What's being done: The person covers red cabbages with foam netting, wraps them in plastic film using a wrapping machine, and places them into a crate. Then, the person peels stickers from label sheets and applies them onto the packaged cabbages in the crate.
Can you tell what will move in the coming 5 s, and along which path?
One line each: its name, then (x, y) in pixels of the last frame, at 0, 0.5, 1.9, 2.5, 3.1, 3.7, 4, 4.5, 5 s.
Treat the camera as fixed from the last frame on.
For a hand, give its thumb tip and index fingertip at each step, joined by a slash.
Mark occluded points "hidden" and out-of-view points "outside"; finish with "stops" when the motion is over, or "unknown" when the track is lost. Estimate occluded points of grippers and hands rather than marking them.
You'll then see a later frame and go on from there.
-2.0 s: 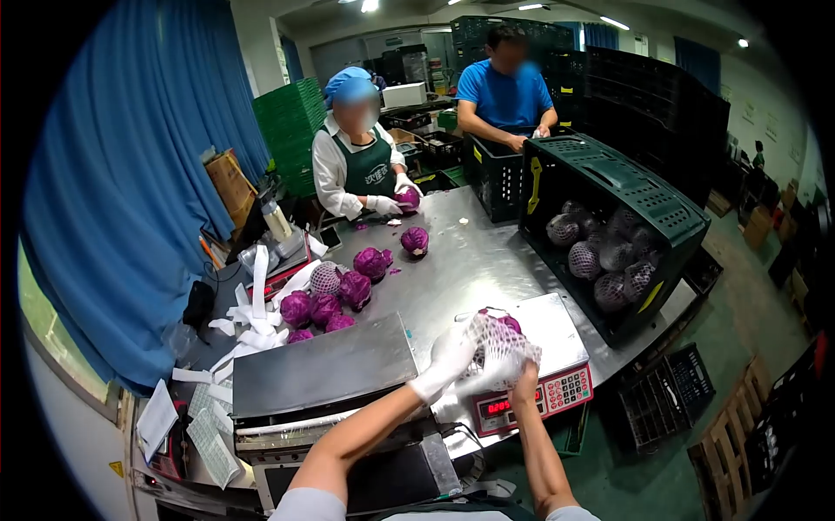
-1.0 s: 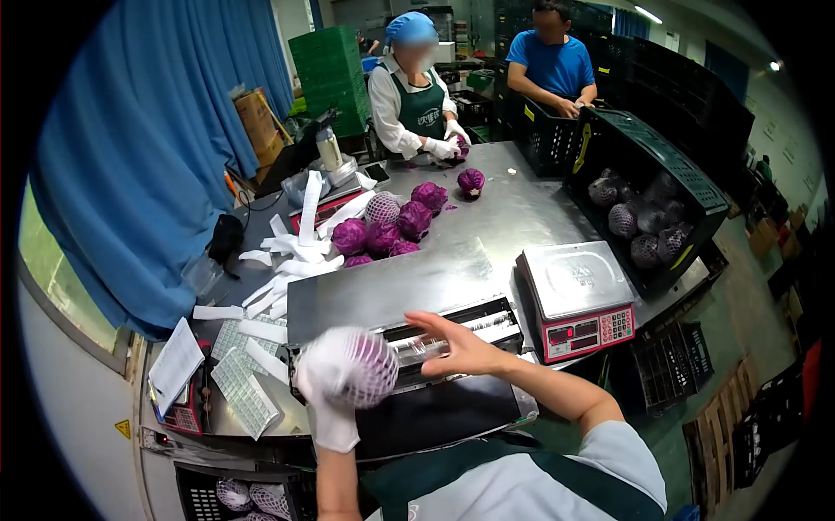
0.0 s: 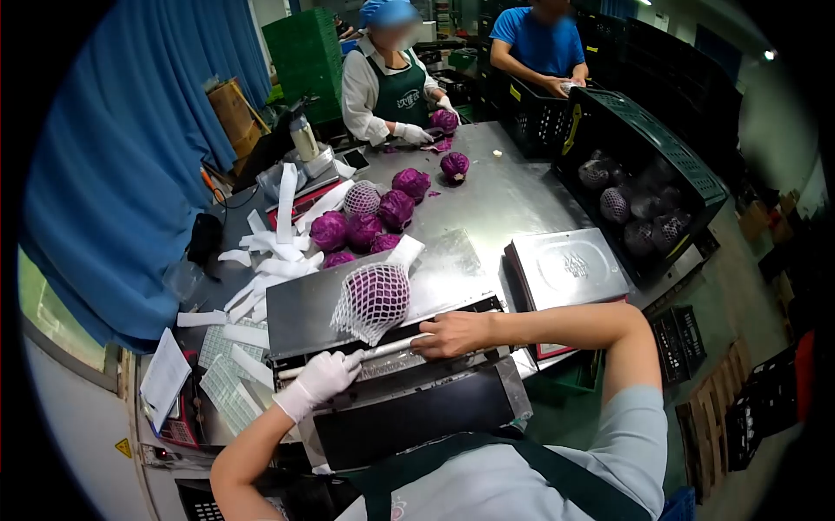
red cabbage: (377, 294) (377, 294) (407, 428) (440, 424) (474, 493) (353, 506) outside outside outside
white foam net: (374, 296) (374, 296) (406, 428) (439, 425) (474, 493) (353, 507) outside outside outside
clear plastic film: (389, 352) (406, 391) (427, 404) (442, 419) (482, 490) (363, 492) outside outside hidden
left hand: (350, 372)/(356, 361) (323, 422)/(326, 419) (382, 432)/(390, 433) (415, 403)/(411, 398) (460, 442)/(485, 437) (367, 512)/(344, 471) outside outside (387, 509)/(379, 498)
right hand: (440, 350)/(424, 348) (491, 356)/(488, 362) (474, 425)/(483, 433) (456, 402)/(460, 395) outside/(387, 506) (367, 413)/(357, 443) (286, 519)/(281, 507) outside/(340, 519) (476, 484)/(474, 479)

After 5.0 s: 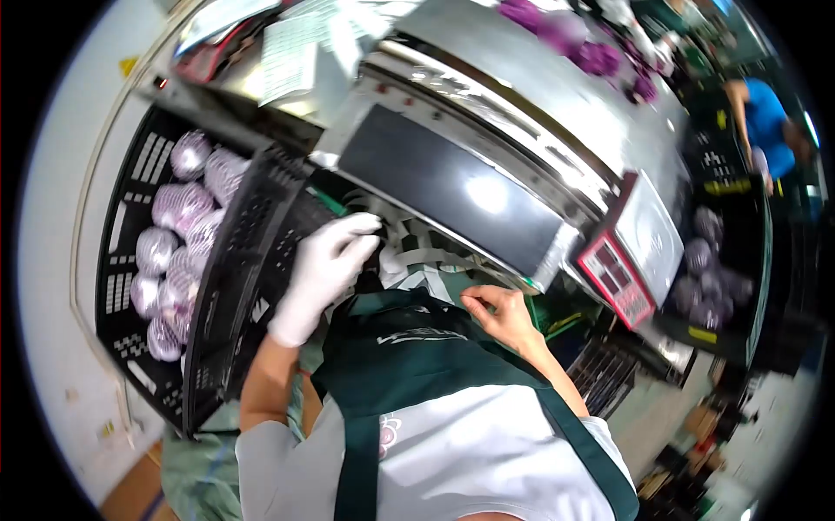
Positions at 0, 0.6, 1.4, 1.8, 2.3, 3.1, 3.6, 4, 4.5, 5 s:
strip of label stickers: hidden (525, 310) (292, 343) (165, 372) (168, 387) (171, 364) (167, 375) (172, 351) (166, 418) (151, 399)
green and white sticker: hidden hidden (325, 264) (178, 176) (186, 150) stops
green and white sticker: hidden hidden hidden hidden hidden hidden (158, 362) (136, 231) (157, 216) (163, 219)
left hand: (371, 242)/(372, 224) (511, 329)/(511, 329) (296, 382)/(295, 364) (178, 406)/(175, 389) (185, 406)/(180, 398) (190, 394)/(181, 383) (163, 375)/(164, 374) (186, 375)/(185, 372) (183, 428)/(179, 433) (168, 416)/(165, 418)
right hand: (466, 301)/(467, 295) (533, 344)/(532, 339) (331, 260)/(336, 251) (159, 175)/(166, 152) (183, 154)/(170, 139) (134, 220)/(138, 194) (154, 365)/(153, 354) (131, 237)/(132, 216) (170, 235)/(154, 219) (149, 213)/(146, 185)

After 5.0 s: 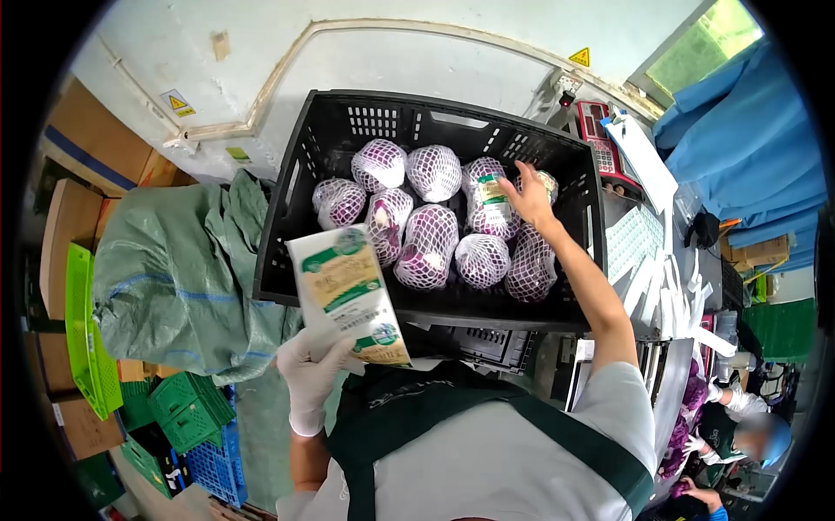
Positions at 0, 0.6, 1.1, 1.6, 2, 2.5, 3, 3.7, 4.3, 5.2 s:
strip of label stickers: (347, 294) (392, 327) (343, 322) (211, 277) (216, 319) (345, 327) (332, 326) (346, 303) (346, 315) (346, 333)
green and white sticker: hidden (386, 320) (337, 313) (427, 138) (427, 170) (435, 167) stops
green and white sticker: hidden hidden hidden hidden hidden hidden hidden (368, 192) (374, 163) (385, 161)
left hand: (345, 337)/(335, 329) (376, 325)/(374, 322) (334, 313)/(326, 303) (237, 307)/(234, 303) (239, 348)/(226, 330) (353, 343)/(322, 288) (323, 319)/(319, 307) (353, 332)/(337, 302) unknown
right hand: (499, 182)/(517, 162) (403, 319)/(404, 304) (350, 311)/(359, 301) (426, 135)/(451, 131) (413, 181)/(416, 152) (370, 314)/(371, 307) (337, 266)/(328, 246) (375, 173)/(383, 176) (358, 155)/(366, 125) (359, 347)/(361, 338)

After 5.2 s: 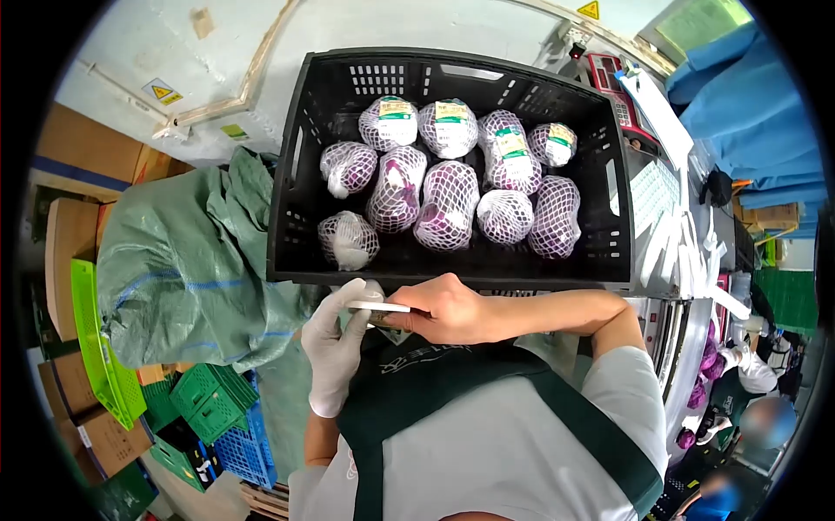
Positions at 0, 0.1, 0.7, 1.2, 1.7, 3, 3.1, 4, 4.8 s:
strip of label stickers: (376, 310) (383, 314) (304, 321) (290, 338) (328, 312) (331, 294) (341, 291) (615, 453) hidden
green and white sticker: (380, 306) (385, 308) (364, 122) (331, 170) (340, 165) (340, 165) (340, 165) hidden hidden
red cabbage: hidden hidden hidden hidden hidden hidden hidden (718, 434) (715, 360)
left hand: (372, 314)/(358, 283) (376, 306)/(368, 295) (309, 336)/(295, 318) (298, 353)/(280, 336) (342, 331)/(319, 293) (322, 282)/(321, 291) (327, 275)/(323, 286) (388, 290)/(366, 281) (720, 286)/(720, 280)
right hand: (392, 324)/(393, 314) (398, 321)/(399, 311) (367, 118)/(382, 113) (322, 182)/(320, 140) (351, 276)/(344, 262) (413, 295)/(415, 282) (435, 297)/(439, 286) (679, 445)/(679, 442) (708, 341)/(717, 357)

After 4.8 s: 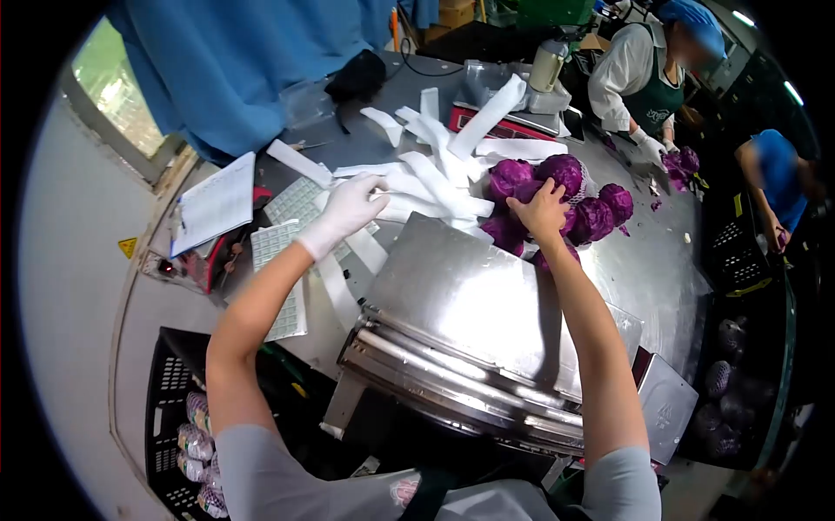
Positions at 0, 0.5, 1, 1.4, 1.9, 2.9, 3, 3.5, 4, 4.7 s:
red cabbage: (540, 208) (546, 214) (690, 384) (673, 430) (686, 439) (697, 454) (697, 454) (679, 449) outside (449, 488)
white foam net: (398, 206) (452, 203) (499, 146) (652, 472) (632, 467) (653, 482) (666, 467) (666, 445) outside (447, 471)
left hand: (386, 198)/(382, 190) (432, 192)/(442, 191) (474, 135)/(487, 111) (671, 457)/(681, 431) (665, 453)/(664, 440) (688, 455)/(683, 455) (673, 471)/(674, 460) (682, 423)/(671, 414) (554, 468)/(590, 464) (437, 445)/(487, 450)
right hand: (510, 203)/(551, 183) (564, 202)/(575, 203) (711, 389)/(702, 375) (688, 425)/(687, 420) (678, 436)/(699, 423) (655, 473)/(655, 467) (682, 452)/(681, 451) (680, 455)/(673, 438) outside (504, 449)/(490, 456)

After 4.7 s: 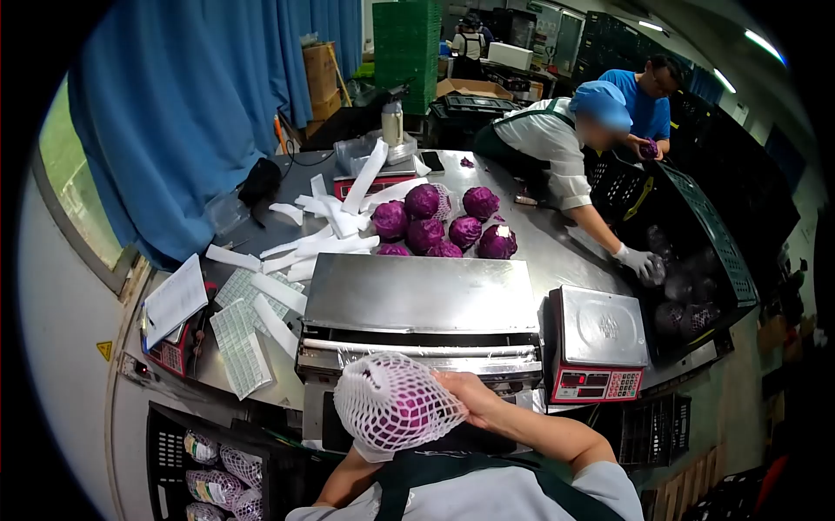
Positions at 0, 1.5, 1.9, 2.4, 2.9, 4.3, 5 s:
red cabbage: (394, 404) (432, 299) (432, 299) (430, 292) (431, 411) (445, 447) (517, 467)
white foam net: (394, 401) (429, 299) (429, 299) (433, 291) (437, 411) (448, 447) (519, 469)
clear plastic film: hidden (426, 354) (451, 393) (428, 308) (446, 404) (448, 437) (517, 467)
left hand: (373, 376)/(417, 373) (374, 360)/(381, 354) (339, 386)/(343, 394) (416, 331)/(414, 266) (408, 405)/(406, 412) (431, 415)/(435, 408) (493, 411)/(507, 406)
right hand: (434, 372)/(429, 385) (489, 366)/(480, 356) (542, 392)/(533, 397) (447, 328)/(454, 267) (462, 398)/(451, 395) (465, 423)/(474, 422) (471, 501)/(461, 491)

